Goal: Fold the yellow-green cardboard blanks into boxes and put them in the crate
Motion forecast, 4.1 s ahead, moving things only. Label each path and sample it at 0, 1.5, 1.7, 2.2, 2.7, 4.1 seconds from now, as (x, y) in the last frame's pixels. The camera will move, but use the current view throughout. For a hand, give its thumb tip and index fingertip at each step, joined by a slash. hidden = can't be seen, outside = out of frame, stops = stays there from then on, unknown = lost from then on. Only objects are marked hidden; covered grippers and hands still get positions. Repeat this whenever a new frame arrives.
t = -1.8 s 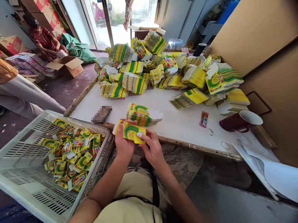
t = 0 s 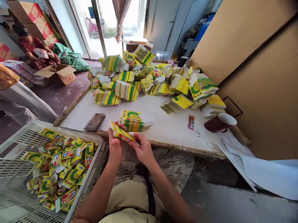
yellow-green cardboard box blank: (122, 133) (134, 144) (134, 139) (137, 141) (99, 141) hidden
yellow-green cardboard box blank: hidden hidden hidden hidden (138, 115) (120, 137)
left hand: (114, 137)/(119, 127) (137, 146)/(133, 133) (134, 144)/(131, 132) (138, 149)/(135, 136) (100, 150)/(97, 137) unknown
right hand: (129, 142)/(130, 139) (139, 145)/(134, 134) (140, 142)/(139, 130) (139, 151)/(139, 141) (137, 126)/(140, 115) (125, 146)/(125, 142)

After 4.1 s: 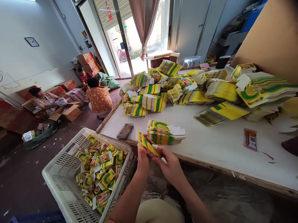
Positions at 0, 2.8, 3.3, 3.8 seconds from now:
yellow-green cardboard box blank: (149, 146) (167, 154) (150, 152) hidden
right hand: (154, 156)/(154, 151) (169, 161)/(170, 154) (164, 162)/(169, 140) (168, 129)/(167, 125)

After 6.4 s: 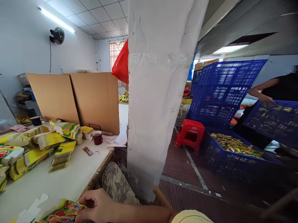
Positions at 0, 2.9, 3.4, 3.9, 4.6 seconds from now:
yellow-green cardboard box blank: (63, 212) outside outside outside hidden
right hand: outside/(78, 212) (57, 211)/outside unknown

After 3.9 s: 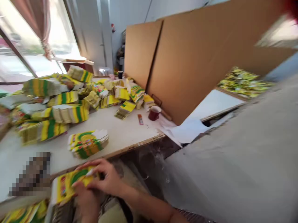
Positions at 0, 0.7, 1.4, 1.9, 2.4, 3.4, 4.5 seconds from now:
left hand: (98, 160)/(104, 159) outside/(24, 206) (77, 155)/(65, 154) (79, 155)/(66, 153) (78, 157)/(66, 154) (81, 155)/(67, 153) (84, 154)/(75, 148)
right hand: (83, 191)/(87, 177) (92, 143)/(91, 137) (92, 141)/(90, 136) (91, 142)/(89, 136) (91, 143)/(88, 137) (94, 144)/(88, 139) (93, 144)/(89, 138)

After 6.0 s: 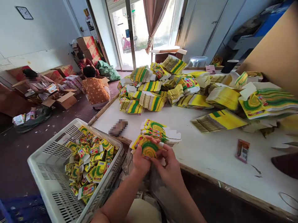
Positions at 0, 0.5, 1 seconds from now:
yellow-green cardboard box blank: (147, 147) (152, 145) (159, 159)
left hand: (138, 143)/(149, 139) (143, 148)/(148, 139) (156, 185)/(153, 140)
right hand: (153, 157)/(157, 146) (157, 156)/(156, 151) (174, 165)/(165, 166)

